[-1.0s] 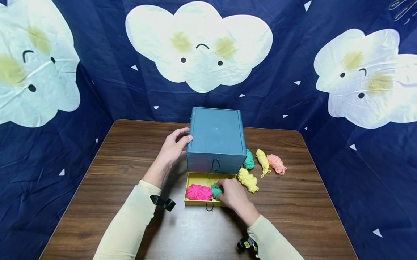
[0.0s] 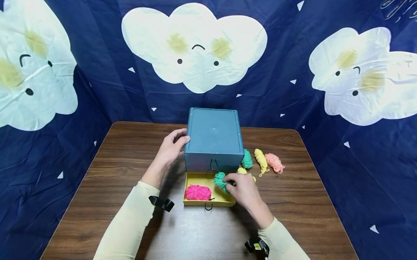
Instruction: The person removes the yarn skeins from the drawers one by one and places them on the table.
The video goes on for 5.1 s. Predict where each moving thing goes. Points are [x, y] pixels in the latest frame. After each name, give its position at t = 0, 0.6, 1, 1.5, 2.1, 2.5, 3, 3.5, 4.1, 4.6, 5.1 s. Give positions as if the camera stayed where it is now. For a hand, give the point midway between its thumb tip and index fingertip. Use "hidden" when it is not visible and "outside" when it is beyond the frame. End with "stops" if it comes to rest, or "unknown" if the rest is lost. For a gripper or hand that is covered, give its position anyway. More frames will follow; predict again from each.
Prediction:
green yarn skein: [222, 182] [235, 178] [249, 178] [258, 178] [261, 179] [260, 178] [259, 177] [263, 180] stops
right hand: [220, 184] [235, 180] [249, 180] [257, 179] [259, 180] [256, 179] [254, 175] [243, 175] [225, 180] [210, 188] [202, 190]

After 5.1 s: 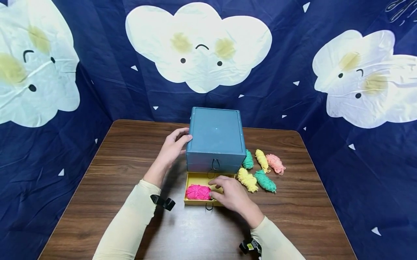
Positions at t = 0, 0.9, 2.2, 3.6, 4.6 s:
hot pink yarn skein: [199, 193] [199, 192] [206, 190] [243, 180] [267, 176]
right hand: [203, 190] [198, 193] [209, 190] [247, 181] [273, 179]

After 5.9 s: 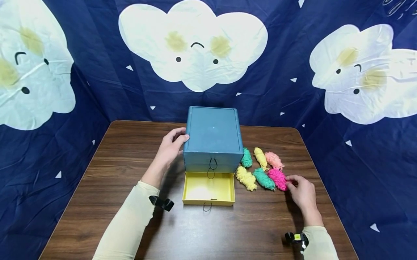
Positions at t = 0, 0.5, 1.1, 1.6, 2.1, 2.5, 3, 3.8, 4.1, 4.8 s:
right hand: [283, 181] [282, 182] [260, 184] [236, 196] [220, 206] [216, 206] [210, 213] [202, 215] [202, 213] [204, 200]

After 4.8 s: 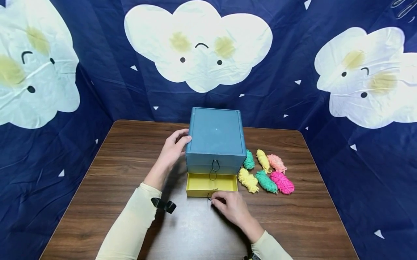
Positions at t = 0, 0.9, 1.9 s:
right hand: [206, 201] [206, 187] [206, 183]

